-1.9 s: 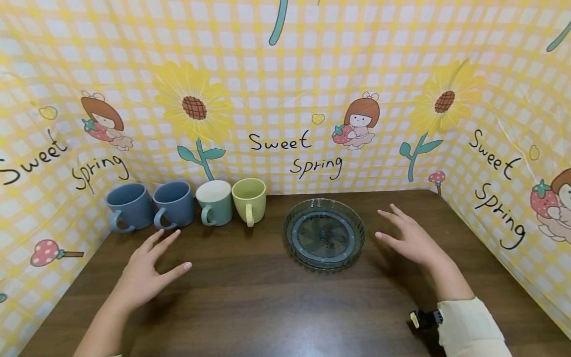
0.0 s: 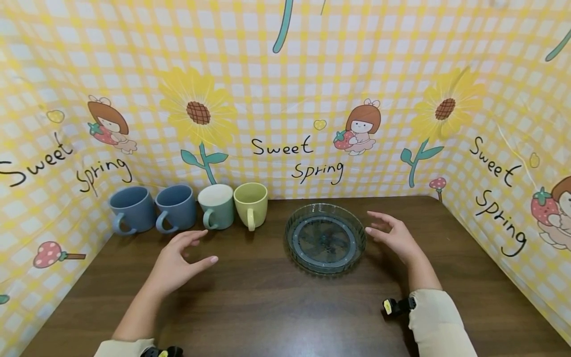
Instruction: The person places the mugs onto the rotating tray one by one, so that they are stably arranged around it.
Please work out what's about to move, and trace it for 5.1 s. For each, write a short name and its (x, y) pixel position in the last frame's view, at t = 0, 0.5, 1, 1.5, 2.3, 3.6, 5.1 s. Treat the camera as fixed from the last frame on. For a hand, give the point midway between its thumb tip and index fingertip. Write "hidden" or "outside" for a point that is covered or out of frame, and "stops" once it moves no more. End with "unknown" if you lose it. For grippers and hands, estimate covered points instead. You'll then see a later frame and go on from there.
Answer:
left hand: (205, 243) (211, 237) (219, 234) (226, 231) (237, 225) (244, 224) (227, 221)

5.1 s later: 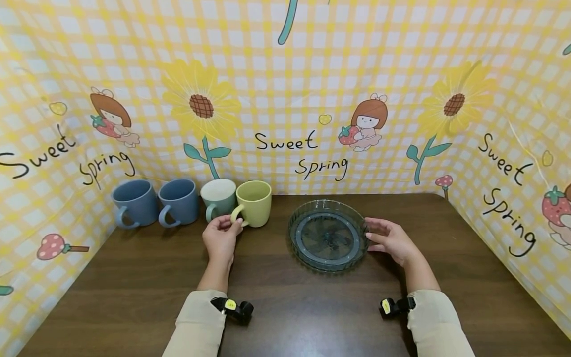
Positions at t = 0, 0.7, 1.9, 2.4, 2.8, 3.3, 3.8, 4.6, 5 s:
yellow-green mug: (254, 203) (255, 203) (261, 201) (269, 199) (280, 201) (286, 202) (295, 200) (306, 196) (312, 197)
left hand: (230, 217) (231, 216) (235, 215) (241, 212) (249, 213) (254, 213) (262, 209) (270, 200) (276, 199)

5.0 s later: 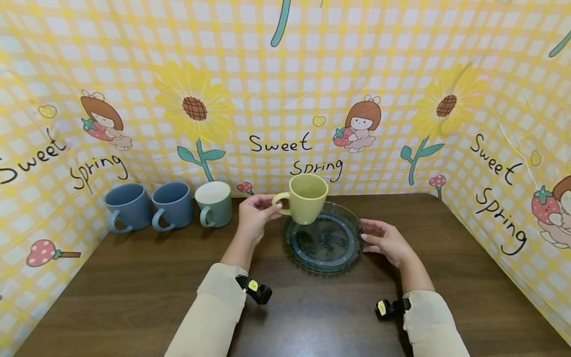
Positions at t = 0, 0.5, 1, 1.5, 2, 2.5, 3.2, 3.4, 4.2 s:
yellow-green mug: (307, 198) (311, 197) (315, 198) (318, 200) (320, 201) stops
left hand: (271, 201) (276, 198) (281, 198) (285, 199) (287, 201) (286, 201) (283, 205) (284, 205) (279, 206)

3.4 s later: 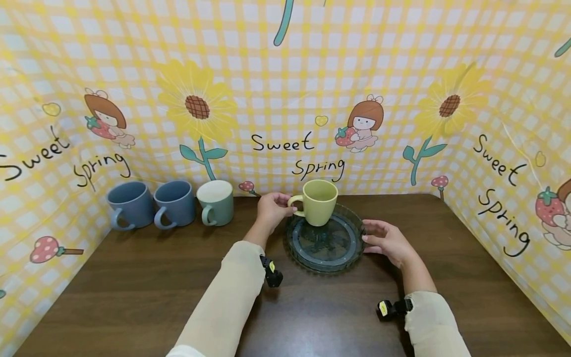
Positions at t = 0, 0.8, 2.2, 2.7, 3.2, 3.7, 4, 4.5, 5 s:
left hand: (285, 204) (281, 206) (273, 212) (267, 215) (258, 214) (243, 215) (234, 215) (217, 217) (202, 218)

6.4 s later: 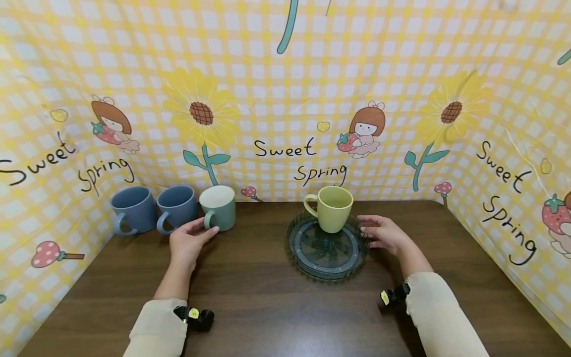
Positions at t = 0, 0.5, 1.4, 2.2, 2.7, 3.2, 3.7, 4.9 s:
teal mug with white interior: (218, 208) (218, 208) (216, 210) (224, 212) (229, 211) (234, 209) (241, 207) (252, 208)
left hand: (204, 222) (204, 222) (194, 221) (201, 222) (205, 221) (209, 218) (214, 217) (224, 217)
right hand: (349, 222) (349, 224) (352, 229) stops

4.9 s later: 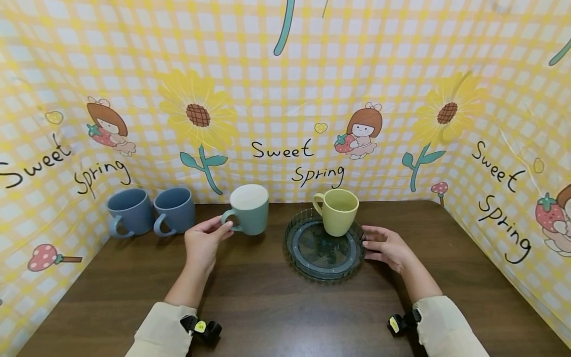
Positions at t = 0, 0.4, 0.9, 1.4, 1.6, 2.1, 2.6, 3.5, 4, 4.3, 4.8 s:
teal mug with white interior: (250, 209) (255, 208) (262, 207) (270, 207) (274, 207) (283, 208) (293, 209) (304, 210) (305, 215) stops
left hand: (222, 218) (226, 217) (233, 215) (239, 215) (243, 214) (252, 214) (262, 215) (277, 218) (279, 224) stops

